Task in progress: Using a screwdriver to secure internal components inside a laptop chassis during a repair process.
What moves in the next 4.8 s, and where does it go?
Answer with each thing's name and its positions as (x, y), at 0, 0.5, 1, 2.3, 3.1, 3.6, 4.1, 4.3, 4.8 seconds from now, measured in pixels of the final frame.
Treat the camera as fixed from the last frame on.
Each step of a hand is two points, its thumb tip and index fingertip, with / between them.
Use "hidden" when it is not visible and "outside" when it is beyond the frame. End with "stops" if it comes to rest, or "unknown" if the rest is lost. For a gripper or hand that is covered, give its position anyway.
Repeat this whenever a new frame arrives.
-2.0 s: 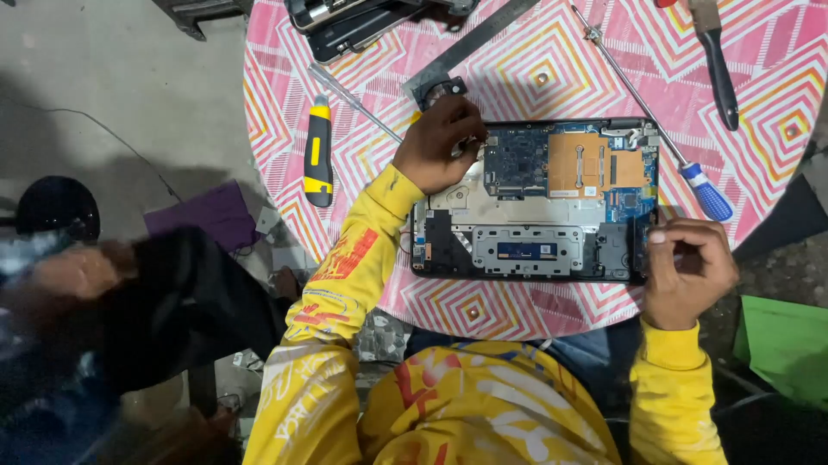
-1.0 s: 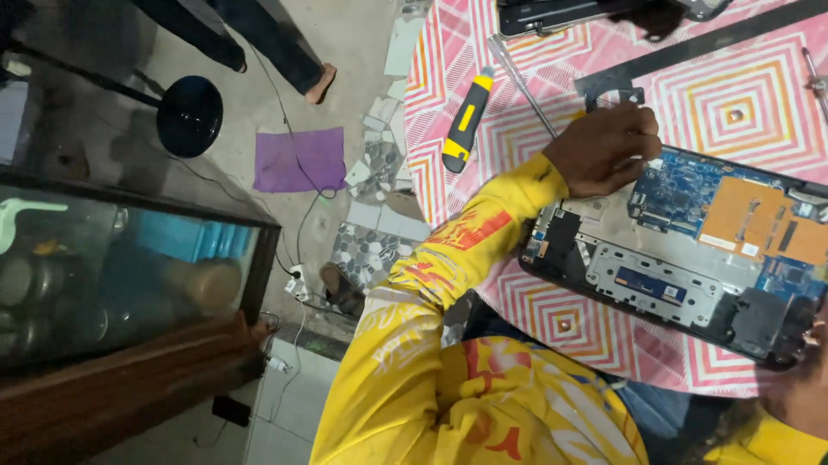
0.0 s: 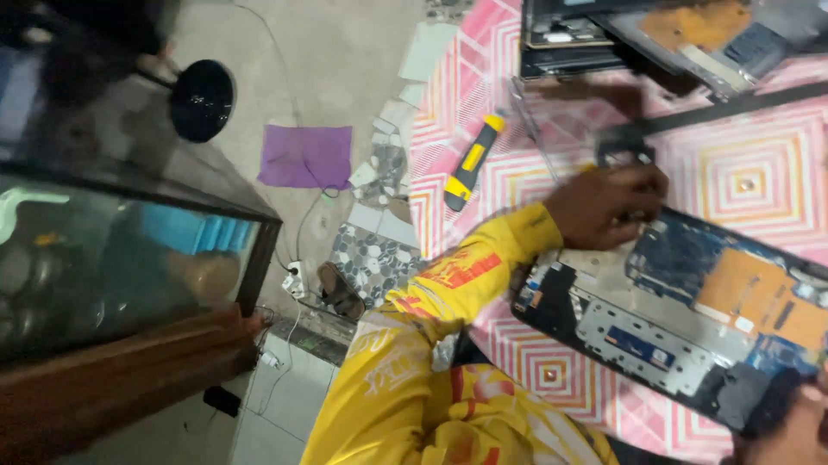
left hand: (643, 223)/(656, 218) (641, 228)/(655, 227) (643, 222)/(654, 222) (663, 211)/(665, 206) (683, 214)/(675, 207) (676, 216)/(670, 207) (682, 247)/(682, 211) (681, 257)/(690, 212) (688, 256)/(687, 214)
right hand: (810, 386)/(814, 366) (811, 394)/(807, 402) (800, 375)/(798, 388) (801, 376)/(798, 391) (823, 381)/(825, 382) (818, 377)/(814, 368) outside outside (820, 378)/(817, 370)

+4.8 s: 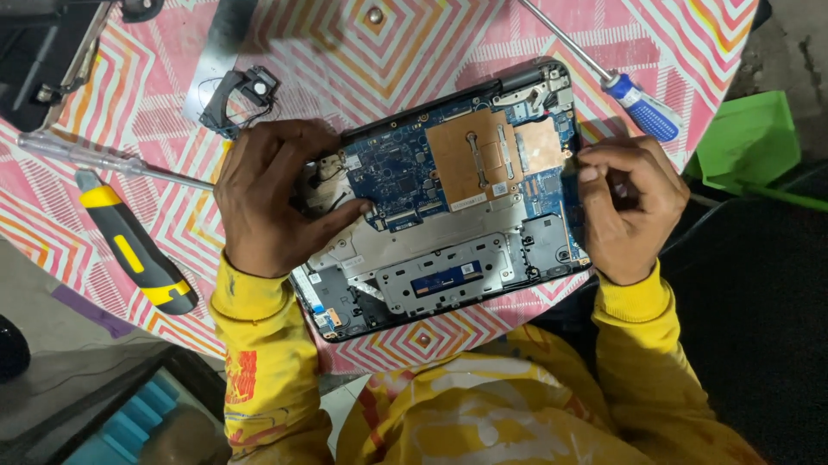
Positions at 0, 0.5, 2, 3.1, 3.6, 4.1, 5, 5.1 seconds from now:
long screwdriver with blue and white handle: (572, 46) (572, 46) (572, 46) (572, 46) (572, 46) (572, 46) (549, 33) (565, 37)
left hand: (374, 199)/(336, 145) (370, 197)/(334, 142) (370, 197)/(336, 146) (366, 199)/(334, 147) (373, 197)/(336, 143) (376, 196)/(337, 142) (357, 190)/(335, 144) (358, 190)/(335, 145)
right hand: (592, 162)/(585, 156) (552, 105)/(548, 80) (543, 102)/(544, 94) (550, 98)/(548, 89) (574, 162)/(580, 154) (573, 160)/(559, 151) (617, 112)/(637, 88) (638, 114)/(654, 89)

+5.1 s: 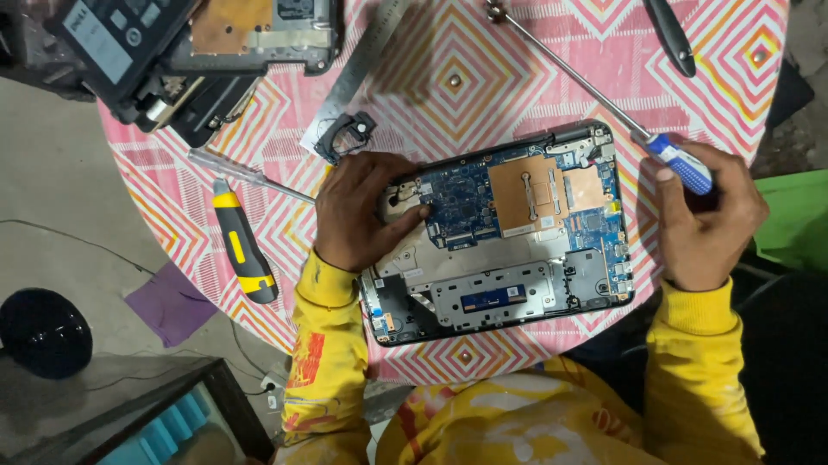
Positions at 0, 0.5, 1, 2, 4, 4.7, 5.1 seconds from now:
long screwdriver with blue and white handle: (603, 99) (690, 113) (638, 168) (714, 163) (683, 173) (672, 168) (664, 169)
left hand: (429, 205)/(415, 170) (411, 194)/(408, 173) (436, 200)/(422, 161) (483, 228)/(491, 198) (454, 217)/(438, 215) (459, 209)/(460, 195) (464, 209)/(463, 199)
right hand: (667, 162)/(680, 143) (807, 181)/(777, 162) (771, 168)/(770, 158) (806, 199)/(806, 166) (795, 199)/(798, 171) (779, 184)/(778, 154) (767, 186)/(746, 160)

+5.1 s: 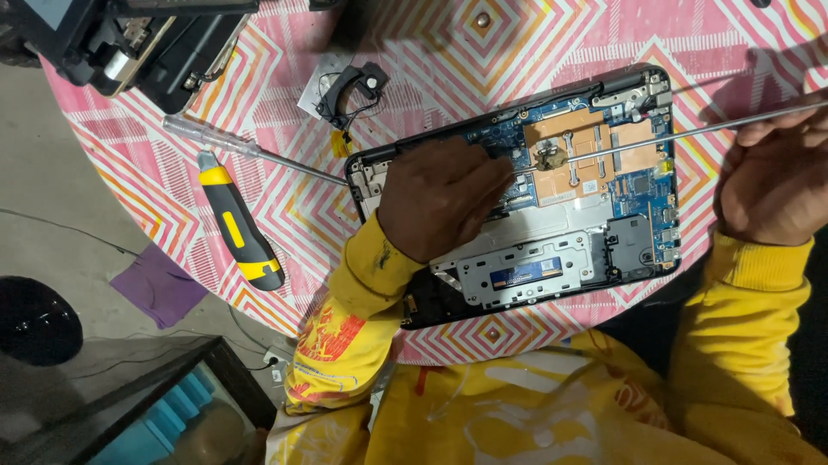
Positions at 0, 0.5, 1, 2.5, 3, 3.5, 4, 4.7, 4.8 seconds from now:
long screwdriver with blue and white handle: (737, 123) (728, 128) (714, 131) (747, 125) (747, 124) (740, 122) (729, 151) (738, 149) (742, 151)
left hand: (509, 180)/(506, 167) (510, 194)/(510, 186) (531, 190)/(547, 174) (525, 190)/(526, 184) (519, 181)/(521, 183) (510, 169)/(516, 176) (472, 173)/(484, 178) (489, 185)/(505, 163) (482, 185)/(483, 162)
right hand: outside/(815, 108) (760, 117)/(726, 124) (745, 106)/(717, 125) (819, 101)/(790, 106) (803, 100)/(766, 113) (783, 118)/(760, 114) (724, 159)/(703, 145) (711, 150)/(690, 146) (721, 154)/(699, 148)

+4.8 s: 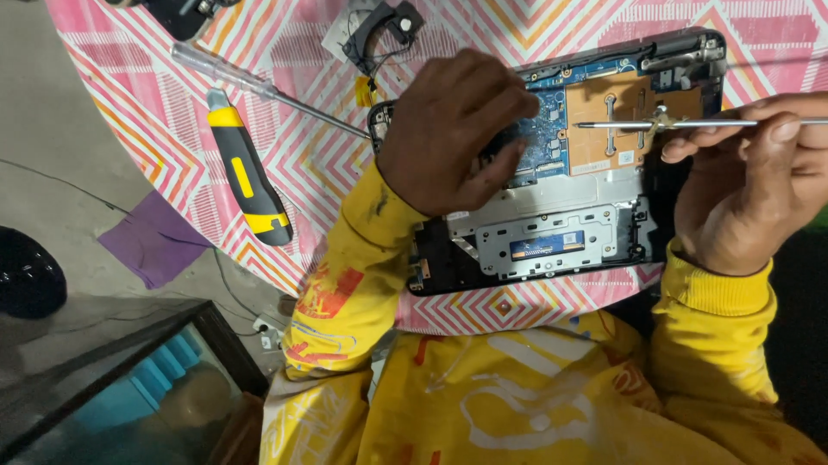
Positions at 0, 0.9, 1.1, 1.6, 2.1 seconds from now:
long screwdriver with blue and white handle: (802, 121) outside outside outside outside
left hand: (525, 136)/(527, 113) (516, 169)/(511, 114) (517, 168)/(516, 109) (482, 179)/(522, 104) (478, 180)/(523, 102)
right hand: (783, 122)/(754, 117) (766, 38)/(778, 58) (735, 27)/(786, 43) outside outside

